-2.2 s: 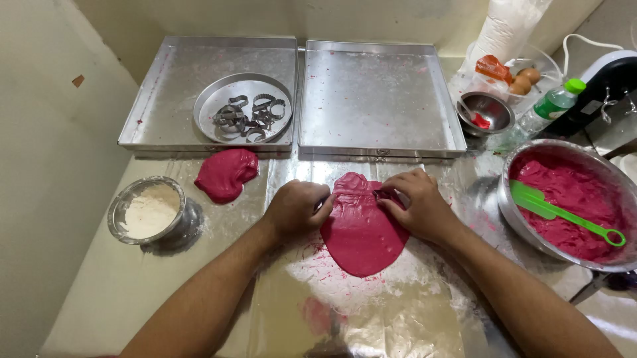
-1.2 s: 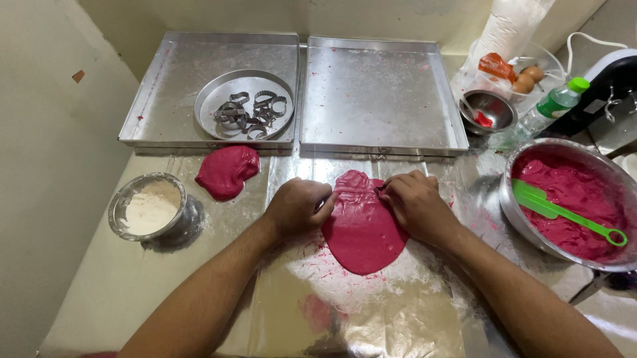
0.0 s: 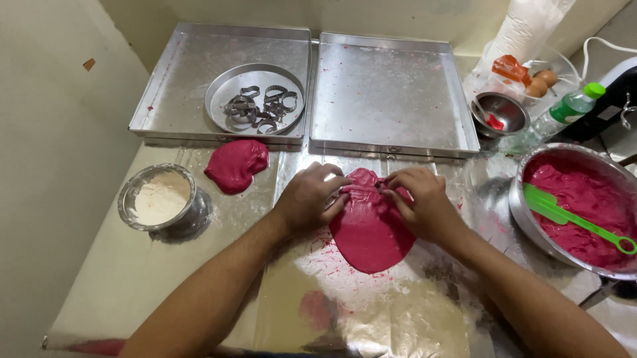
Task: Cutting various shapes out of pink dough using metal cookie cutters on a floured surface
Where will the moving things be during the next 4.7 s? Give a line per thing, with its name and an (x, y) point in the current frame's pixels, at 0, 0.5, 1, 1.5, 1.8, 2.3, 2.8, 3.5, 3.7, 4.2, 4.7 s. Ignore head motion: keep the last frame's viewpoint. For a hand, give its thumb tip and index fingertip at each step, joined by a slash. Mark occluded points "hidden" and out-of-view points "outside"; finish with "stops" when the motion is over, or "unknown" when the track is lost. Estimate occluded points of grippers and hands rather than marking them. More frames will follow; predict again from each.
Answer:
star-shaped metal cookie cutter: (382, 187) (388, 197) (397, 209) (401, 206) (398, 206) (417, 182) (411, 186) (408, 187) (409, 187) (406, 189) (401, 192)
left hand: (344, 196)/(348, 184) (344, 199)/(346, 190) (346, 198)/(346, 192) (344, 197)/(345, 192) (344, 198)/(344, 192) (251, 109)/(250, 106) (238, 117)/(242, 110) (245, 118)/(241, 112) (251, 118)/(253, 115) (263, 117)/(266, 113) (259, 114)/(261, 114)
right hand: (386, 193)/(389, 192) (394, 207)/(397, 204) (402, 216)/(405, 215) (404, 213)/(408, 212) (402, 214)/(405, 214) (422, 187)/(426, 191) (413, 191)/(417, 195) (412, 193)/(415, 196) (413, 193)/(415, 195) (409, 193)/(412, 198) (404, 197)/(407, 199)

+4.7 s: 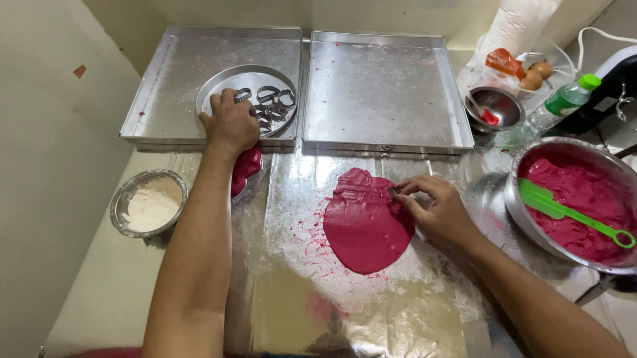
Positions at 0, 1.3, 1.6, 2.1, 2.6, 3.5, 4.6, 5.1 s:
star-shaped metal cookie cutter: (393, 191) (388, 195) (397, 190) (413, 179) stops
heart-shaped metal cookie cutter: hidden (348, 196) (349, 206) (353, 211) (352, 212) (392, 206) stops
left hand: (250, 116)/(253, 115) (349, 209)/(349, 178) (352, 216)/(355, 186) (343, 209)/(347, 196) (332, 209)/(347, 196) (336, 216)/(349, 206) stops
right hand: (397, 196)/(400, 198) (390, 200)/(394, 201) (400, 197)/(404, 196) (419, 187)/(421, 183) (350, 228)/(349, 204) (394, 214)/(399, 199) (391, 209)/(389, 203) (391, 211)/(387, 205)

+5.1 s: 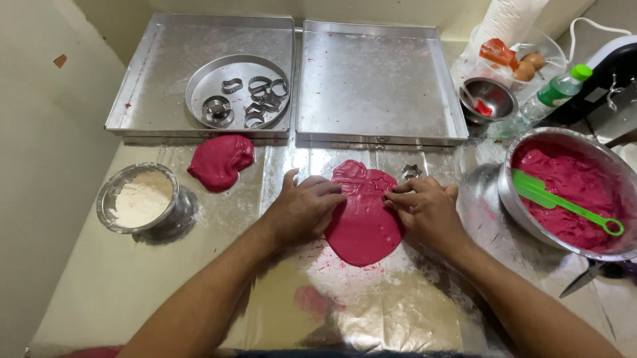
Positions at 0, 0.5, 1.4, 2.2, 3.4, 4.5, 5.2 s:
heart-shaped metal cookie cutter: (388, 200) (388, 199) (391, 198) (391, 198) (422, 188) (419, 193) (419, 196)
left hand: (331, 209)/(345, 200) (330, 210)/(344, 201) (329, 207)/(342, 200) (329, 209)/(343, 201) (330, 209)/(343, 201) (219, 110)/(217, 111) (247, 115)/(251, 110)
right hand: (388, 203)/(384, 197) (388, 205)/(383, 198) (404, 191)/(411, 195) (399, 195)/(408, 198) (431, 185)/(435, 192) (420, 184)/(424, 190) (418, 187)/(422, 192)

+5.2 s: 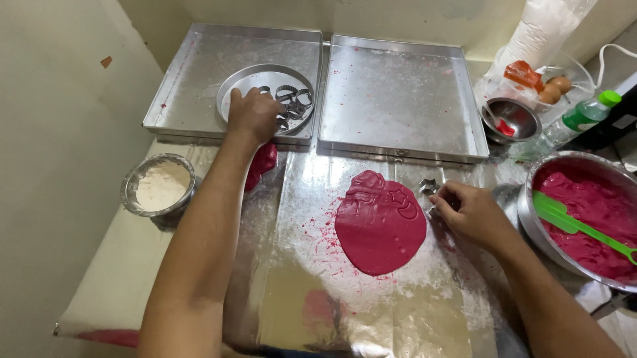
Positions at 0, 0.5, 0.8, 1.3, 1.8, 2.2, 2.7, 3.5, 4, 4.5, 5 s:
narrow leaf-shaped metal cookie cutter: hidden hidden hidden (276, 103) (391, 217) (392, 225) (388, 212) stops
left hand: (271, 121)/(276, 117) (266, 116)/(267, 112) (269, 104)/(270, 107) (278, 105)/(275, 100) (381, 215)/(383, 215) (387, 228)/(387, 220) (371, 212)/(379, 198) (369, 220)/(378, 208) stops
right hand: (434, 201)/(438, 207) (436, 198)/(440, 204) (437, 199)/(441, 206) (435, 200)/(439, 204) (399, 242)/(393, 196) (391, 241)/(389, 214) (391, 221)/(385, 200) stops

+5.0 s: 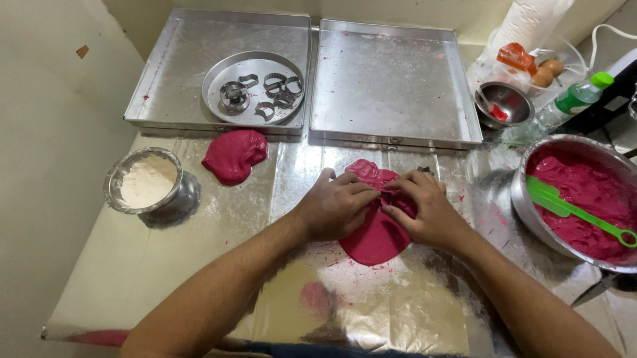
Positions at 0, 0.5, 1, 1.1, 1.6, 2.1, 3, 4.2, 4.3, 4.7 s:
narrow leaf-shaped metal cookie cutter: (385, 199) (384, 198) (384, 200) (383, 200) (384, 200) (381, 200) (382, 201) (414, 166) (417, 164) (419, 163)
right hand: (384, 210)/(383, 191) (387, 208)/(386, 194) (390, 209)/(389, 197) (389, 208)/(388, 197) (388, 209)/(387, 196) (388, 209)/(384, 194) (386, 213)/(385, 193) (411, 184)/(417, 167) stops

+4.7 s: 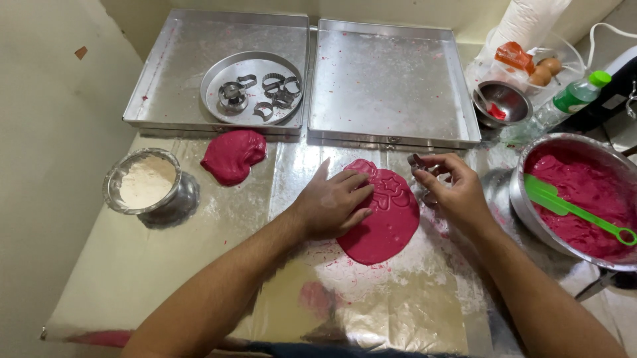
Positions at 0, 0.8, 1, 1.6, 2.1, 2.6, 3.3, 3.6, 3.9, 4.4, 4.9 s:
star-shaped metal cookie cutter: (421, 171) (421, 171) (421, 171) (421, 171) (421, 171) (420, 174) (408, 167) (381, 166) (370, 171) (371, 181) (372, 185)
narrow leaf-shaped metal cookie cutter: (416, 162) (392, 173) (370, 171) (411, 143) (451, 169) hidden hidden hidden hidden (443, 172) hidden
left hand: (372, 210)/(373, 188) (339, 171)/(337, 172) (338, 171)/(331, 174) (336, 166)/(337, 172) (338, 174)/(338, 176) (330, 169)/(337, 138) (340, 181)/(341, 172) stops
right hand: (411, 180)/(418, 166) (393, 186)/(398, 172) (371, 183)/(375, 168) (410, 157)/(417, 146) (447, 183)/(457, 173) (420, 184)/(425, 163) (409, 173)/(408, 159) (385, 175)/(379, 158) (376, 179)/(367, 160) (376, 190)/(368, 181) (386, 173)/(379, 164)

